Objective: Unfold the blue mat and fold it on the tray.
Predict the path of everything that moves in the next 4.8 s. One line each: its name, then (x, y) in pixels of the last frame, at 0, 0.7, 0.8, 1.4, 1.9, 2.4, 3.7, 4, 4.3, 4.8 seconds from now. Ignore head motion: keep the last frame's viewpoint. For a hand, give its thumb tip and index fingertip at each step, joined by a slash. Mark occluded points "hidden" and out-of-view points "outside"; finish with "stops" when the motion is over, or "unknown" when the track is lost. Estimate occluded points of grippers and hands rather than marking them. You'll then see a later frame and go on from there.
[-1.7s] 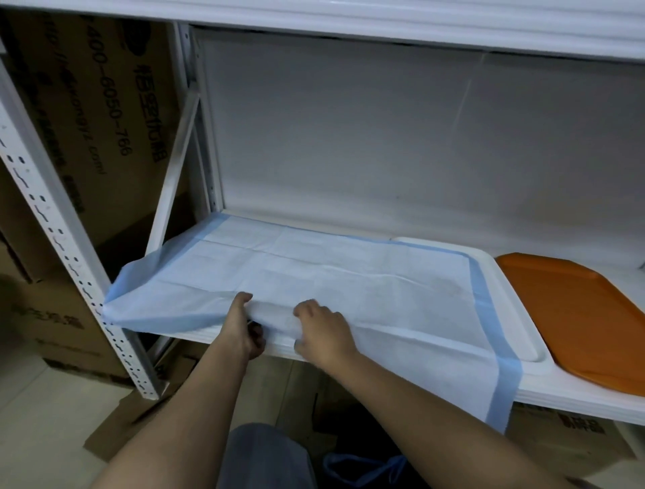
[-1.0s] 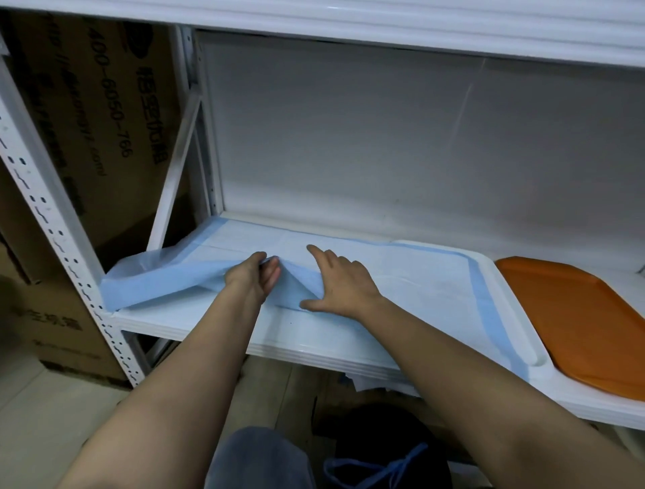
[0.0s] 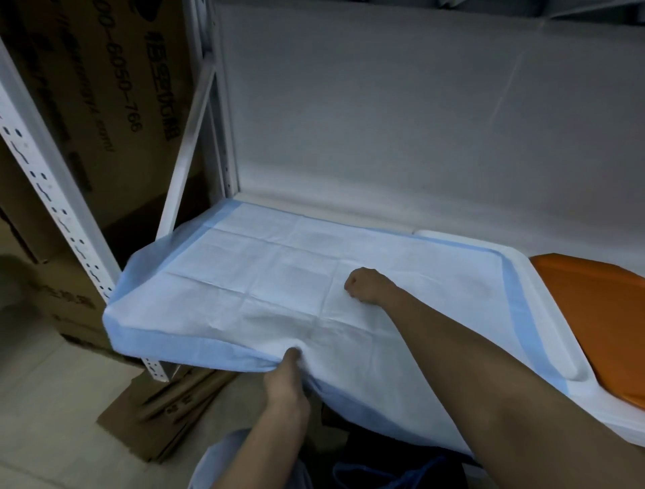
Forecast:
blue-bordered white mat: (328, 297) (318, 274) (320, 270) (368, 236) (324, 272) (320, 283) (331, 289) (326, 289) (350, 285) (351, 283)
left hand: (301, 349)/(300, 356) (290, 256)/(310, 246) (284, 230)/(296, 229) (277, 103)/(284, 96) (243, 119)/(257, 121) (201, 131)/(218, 133) (177, 148)/(178, 168) (165, 148)/(157, 159) (200, 147)/(188, 139) (177, 132)/(170, 116)
right hand: (355, 288)/(351, 294) (342, 264)/(337, 246) (347, 247)/(354, 238) (414, 134)/(429, 130) (459, 213)/(476, 226) (438, 286)/(442, 297) (533, 214)/(526, 216) (503, 237)/(499, 223) (539, 190)/(530, 180) (565, 165)/(564, 160)

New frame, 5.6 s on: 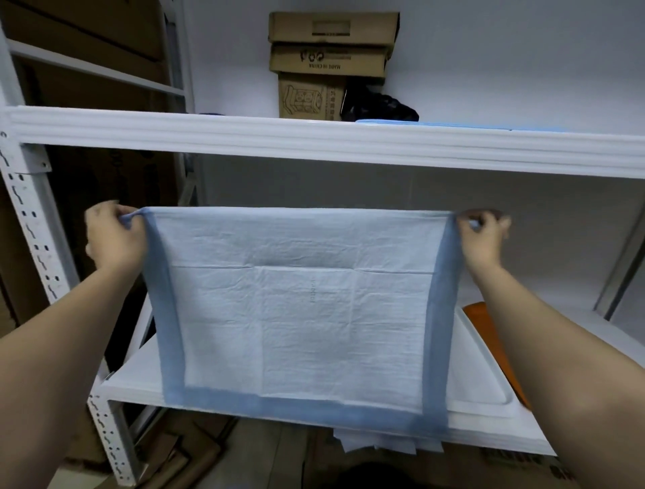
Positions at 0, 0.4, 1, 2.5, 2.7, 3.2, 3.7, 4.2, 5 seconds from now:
blue-bordered white mat: (302, 313) (298, 287) (285, 349) (285, 343) (276, 355) (277, 352) (278, 350) (276, 358) (276, 367)
left hand: (136, 213)/(136, 213) (116, 185)/(111, 182) (166, 265)/(154, 271) (187, 341)/(181, 344) (187, 333)/(181, 345) (219, 370)/(211, 376) (197, 374)/(204, 371) (198, 376)/(202, 388) (210, 396)/(191, 415)
right hand: (460, 219)/(463, 221) (475, 197)/(475, 197) (405, 252)/(410, 260) (292, 294)/(291, 276) (279, 339)/(279, 333) (313, 365)/(319, 355) (358, 382)/(376, 393) (342, 388)/(349, 400) (347, 401)/(352, 410)

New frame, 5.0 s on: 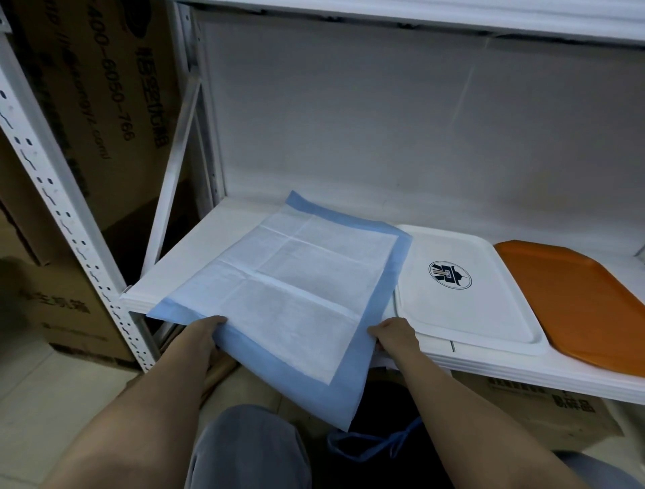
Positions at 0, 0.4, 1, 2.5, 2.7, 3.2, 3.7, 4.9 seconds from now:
blue-bordered white mat: (297, 292) (298, 294) (303, 289) (309, 273) (315, 271) (305, 229) (293, 226) (343, 227)
left hand: (230, 316)/(212, 331) (197, 300)/(179, 326) (243, 250)/(225, 239) (189, 208)/(200, 206) (202, 190)/(207, 198) (178, 120)/(187, 128) (260, 89)/(254, 99) (288, 158)/(282, 166)
right hand: (370, 330)/(375, 338) (394, 319)/(392, 325) (375, 283)/(384, 275) (433, 217)/(415, 202) (436, 207)/(425, 196) (449, 189)/(437, 180) (387, 151)/(394, 140) (371, 114)/(376, 111)

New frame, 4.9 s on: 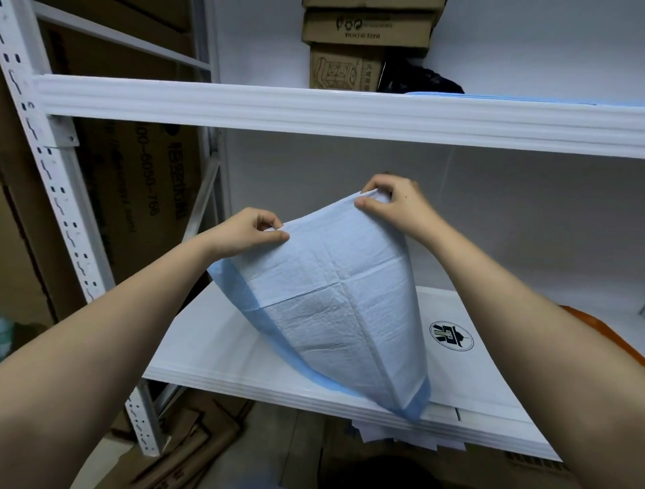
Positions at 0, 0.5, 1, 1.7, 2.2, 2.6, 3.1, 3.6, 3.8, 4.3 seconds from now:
blue-bordered white mat: (338, 294) (343, 284) (340, 273) (295, 309) (261, 313) (295, 332) (322, 340) (332, 340) (335, 335) (321, 300)
left hand: (289, 236)/(284, 242) (265, 222)/(248, 216) (272, 206)/(273, 205) (264, 201)/(264, 204) (258, 231)/(257, 231) (255, 251)/(258, 242) (266, 251)/(263, 236) (275, 259)/(283, 251) (275, 247)/(270, 252) (277, 202)/(273, 197)
right hand: (358, 201)/(362, 199) (395, 179)/(399, 174) (407, 172)/(405, 173) (396, 181)/(394, 184) (357, 279)/(364, 285) (370, 252)/(382, 262) (374, 241)/(376, 243) (377, 238)/(373, 233) (380, 230)/(377, 227) (391, 205)/(385, 204)

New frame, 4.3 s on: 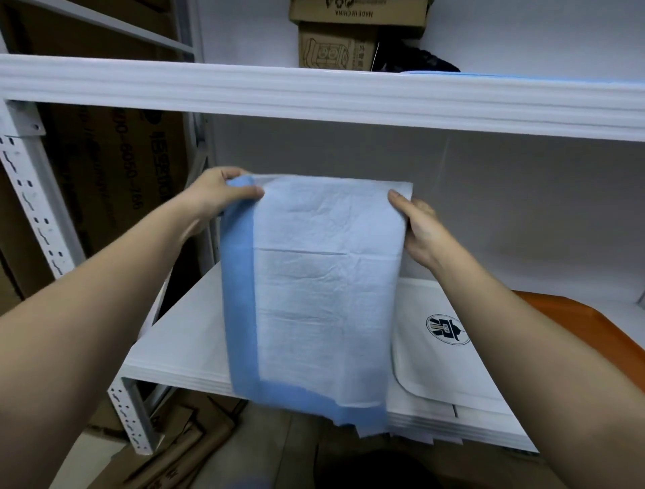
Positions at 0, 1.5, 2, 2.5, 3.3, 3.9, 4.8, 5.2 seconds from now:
blue-bordered white mat: (312, 297) (307, 362) (310, 354) (304, 350) (303, 352) (307, 350) stops
left hand: (264, 194)/(259, 189) (329, 344)/(324, 321) (351, 351)/(349, 325) (351, 360)/(332, 330) (249, 378)/(225, 391) (246, 370)/(244, 377) (248, 352)/(251, 388) (248, 389)/(245, 394)
right hand: (387, 196)/(380, 195) (347, 298)/(350, 303) (351, 326)/(350, 329) (368, 346)/(368, 326) (335, 385)/(344, 354) (277, 424)/(285, 369) (287, 361)/(298, 378) (296, 339)/(308, 349)

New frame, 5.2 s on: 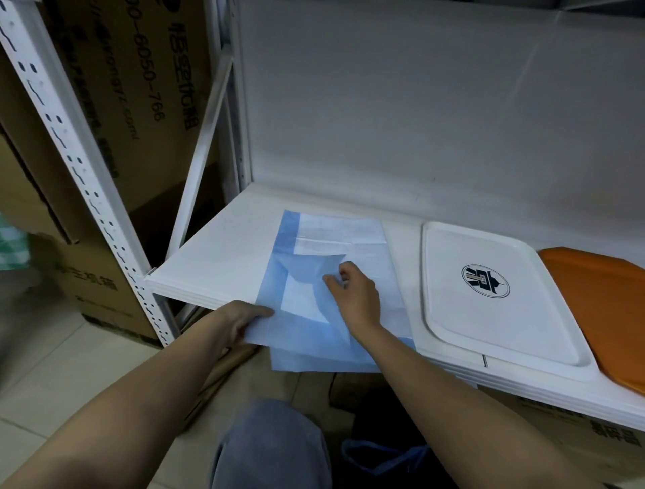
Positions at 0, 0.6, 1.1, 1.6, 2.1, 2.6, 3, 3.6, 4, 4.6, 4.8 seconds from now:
blue-bordered white mat: (335, 284) (334, 284) (339, 284) (341, 297) (334, 285) (331, 288) (327, 292) (332, 293) stops
left hand: (275, 317)/(271, 321) (277, 316)/(272, 319) (305, 274)/(306, 277) (304, 353)/(298, 355) (291, 331)/(279, 334) (289, 331)/(275, 331) (285, 347)/(282, 345) (339, 266)/(330, 247) (329, 237)/(317, 217) (299, 242)/(287, 226) (329, 262)/(322, 244)
right hand: (328, 274)/(339, 285) (308, 359)/(313, 302) (409, 332)/(404, 311) (435, 348)/(430, 330) (429, 316)/(418, 323) (418, 324)/(421, 328) (349, 317)/(368, 291) (352, 270)/(363, 253) (354, 242)/(361, 229) (377, 252)/(385, 238) (370, 263)/(383, 264)

